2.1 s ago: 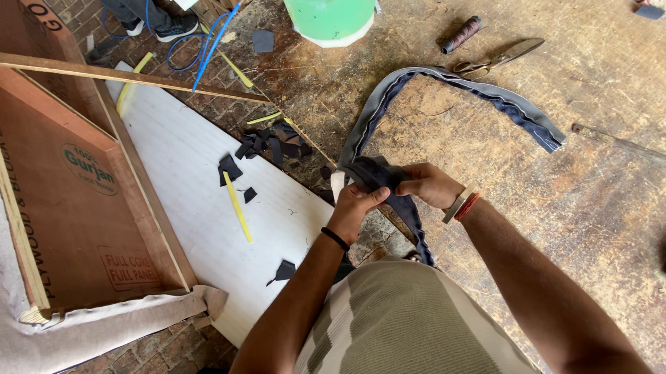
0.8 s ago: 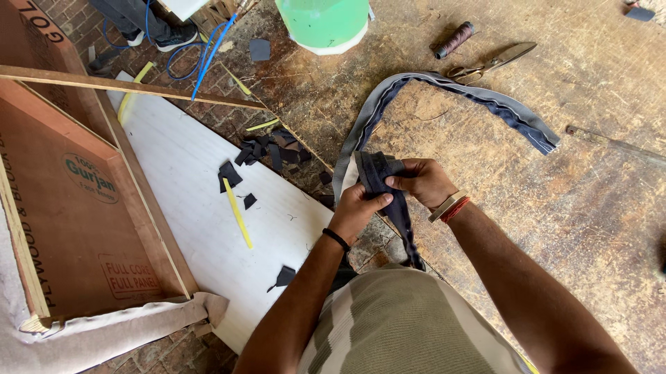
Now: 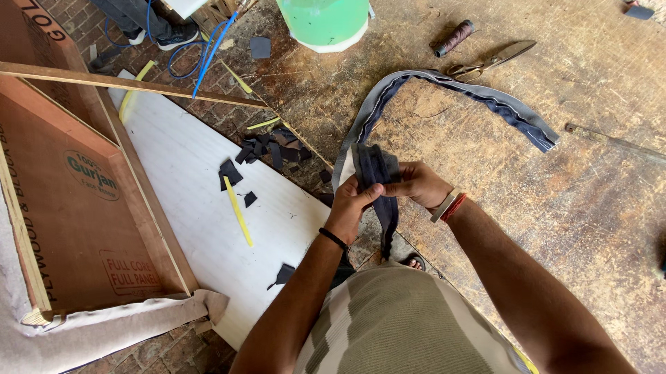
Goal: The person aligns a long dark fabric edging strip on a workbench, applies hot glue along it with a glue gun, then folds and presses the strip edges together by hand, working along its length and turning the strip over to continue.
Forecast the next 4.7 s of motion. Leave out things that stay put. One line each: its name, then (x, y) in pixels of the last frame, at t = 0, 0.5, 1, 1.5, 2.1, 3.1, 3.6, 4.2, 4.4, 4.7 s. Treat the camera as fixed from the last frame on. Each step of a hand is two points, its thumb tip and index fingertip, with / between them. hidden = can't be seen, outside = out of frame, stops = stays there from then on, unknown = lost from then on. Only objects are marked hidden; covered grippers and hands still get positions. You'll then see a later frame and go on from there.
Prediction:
long dark grey fabric strip: (341, 166) (341, 174) (340, 176) (340, 182) (339, 184) (335, 193) (342, 166) (336, 193) (337, 184) (335, 195)
right hand: (385, 191)/(381, 183) (387, 184)/(387, 182) (383, 201)/(381, 189) (391, 195)/(387, 187) (386, 187)/(388, 182) (384, 188)/(383, 182) (387, 203)/(384, 197) (393, 199)/(391, 190) stops

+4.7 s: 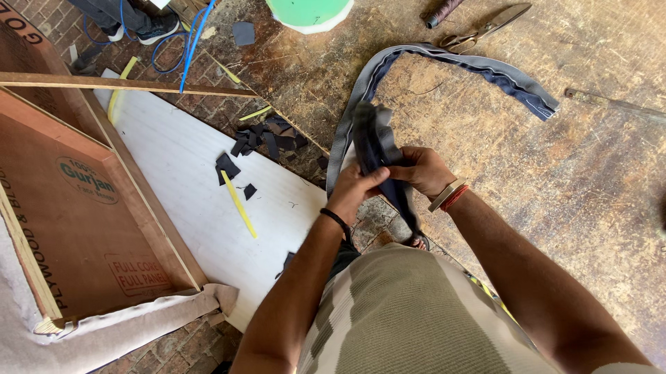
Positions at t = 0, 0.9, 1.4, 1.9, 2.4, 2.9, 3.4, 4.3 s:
long dark grey fabric strip: (332, 179) (332, 180) (333, 190) (334, 189) (332, 187) (335, 185) (335, 185) (340, 200)
left hand: (382, 172)/(380, 167) (386, 174)/(385, 171) (394, 186)/(393, 181) (393, 182)/(392, 181) (391, 183)/(391, 182) (417, 187)/(413, 186) (394, 187)/(394, 190) (452, 211)/(452, 206)
right hand: (386, 174)/(386, 166) (395, 179)/(394, 170) (394, 177)/(396, 174) (399, 188)/(394, 177) (395, 174)/(395, 168) (415, 165)/(413, 159) (402, 196)/(397, 189) (491, 251)/(487, 237)

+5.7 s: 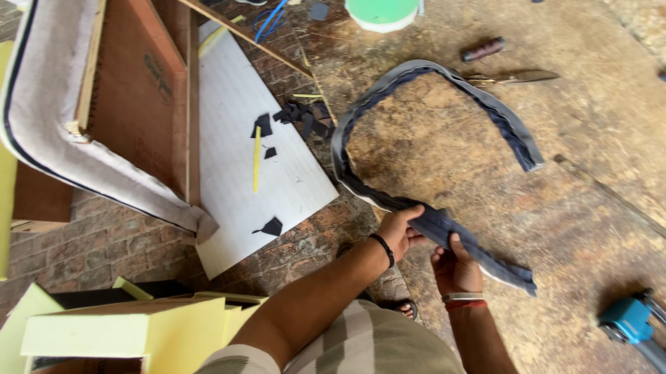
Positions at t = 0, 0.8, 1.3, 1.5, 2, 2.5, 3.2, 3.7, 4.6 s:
long dark grey fabric strip: (341, 171) (433, 221) (500, 311) (500, 311) (451, 239) (436, 236) (430, 245) (461, 309) (429, 175)
left hand: (419, 206)/(422, 211) (439, 230)/(441, 233) (447, 277)/(449, 279) (425, 249)/(425, 252) (422, 156)/(416, 148) (442, 115)/(441, 119) (329, 62)/(323, 68) (381, 169)/(385, 155) (269, 94)/(271, 95)
right hand: (457, 234)/(454, 233) outside outside (518, 360)/(521, 359) (437, 243)/(442, 240) (422, 245)/(438, 248) (424, 252)/(439, 255) (471, 332)/(480, 334) (366, 129)/(370, 127)

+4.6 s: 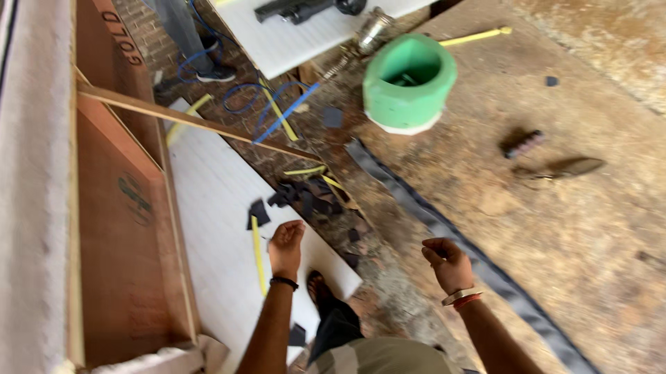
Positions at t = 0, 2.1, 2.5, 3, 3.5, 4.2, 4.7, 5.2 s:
glue-crusted metal spray gun: (362, 44) hidden (247, 40) (360, 118) outside outside outside outside
left hand: (303, 225)/(302, 221) (221, 108)/(222, 112) (209, 116)/(211, 112) (279, 182)/(287, 175) (344, 265)/(358, 260) outside outside outside

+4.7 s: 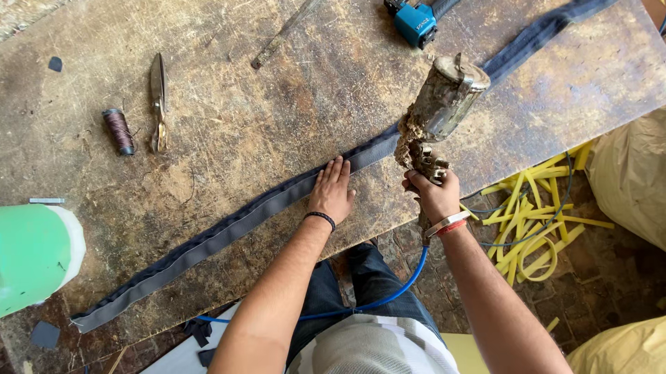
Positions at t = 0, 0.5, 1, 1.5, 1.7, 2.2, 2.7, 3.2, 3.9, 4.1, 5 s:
long dark grey fabric strip: (369, 152) (369, 152) (369, 152) (369, 152) (369, 152) (369, 152) (369, 152) (345, 154) (315, 161) (300, 167) (196, 227)
glue-crusted metal spray gun: (432, 123) (440, 118) (430, 117) (405, 118) (364, 130) (326, 139) (283, 154) (236, 179) (192, 201) (164, 215) (71, 284)
left hand: (352, 189)/(346, 158) (353, 193)/(348, 161) (341, 204)/(329, 170) (326, 214)/(307, 178) (317, 219)/(295, 183) (291, 234)/(260, 198) (257, 226)/(236, 206) (220, 227)/(213, 220) (192, 241)/(186, 237) (178, 250)/(172, 246) (123, 287)/(120, 283)
right hand: (413, 173)/(414, 167) (421, 168)/(426, 162) (418, 167)/(420, 165) (403, 169)/(406, 167) (376, 180)/(378, 177) (351, 182)/(354, 172) (319, 195)/(324, 188) (286, 214)/(290, 206) (250, 232)/(257, 214) (230, 239)/(232, 232) (154, 294)/(161, 285)

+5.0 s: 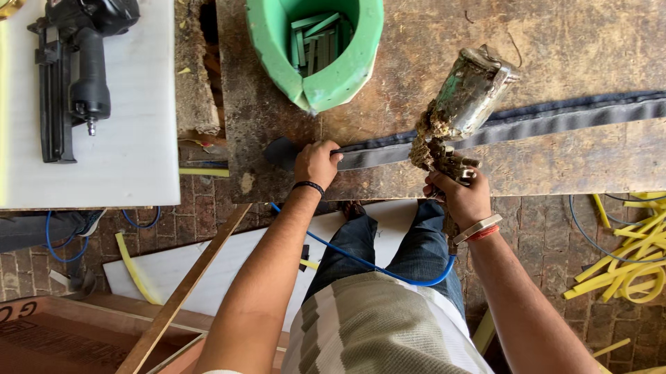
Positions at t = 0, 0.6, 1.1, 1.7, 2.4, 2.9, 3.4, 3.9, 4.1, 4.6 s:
long dark grey fabric strip: (562, 116) (541, 118) outside (654, 81) (654, 81) (520, 117) (523, 121) (656, 124) stops
glue-crusted metal spray gun: (455, 121) (391, 124) (613, 122) (503, 55) (184, 39) (186, 45) (206, 26) (209, 58) (209, 58) hidden
small square grey fabric scrap: (280, 153) (189, 162) (217, 171) hidden hidden hidden hidden hidden hidden hidden
left hand: (340, 155)/(335, 149) (309, 166)/(309, 161) (355, 166)/(357, 161) (435, 173)/(417, 130) (230, 113)/(208, 98) (236, 110)/(204, 98) (250, 113)/(225, 94) (354, 177)/(355, 175) (434, 167)/(433, 164) (617, 147)/(613, 149)
right hand: (435, 174)/(437, 167) (394, 175)/(396, 168) (553, 167)/(562, 162) (435, 136)/(460, 94) (296, 151)/(290, 134) (319, 140)/(319, 128) (311, 148)/(308, 139) (498, 140)/(492, 132) (624, 152)/(615, 142) outside

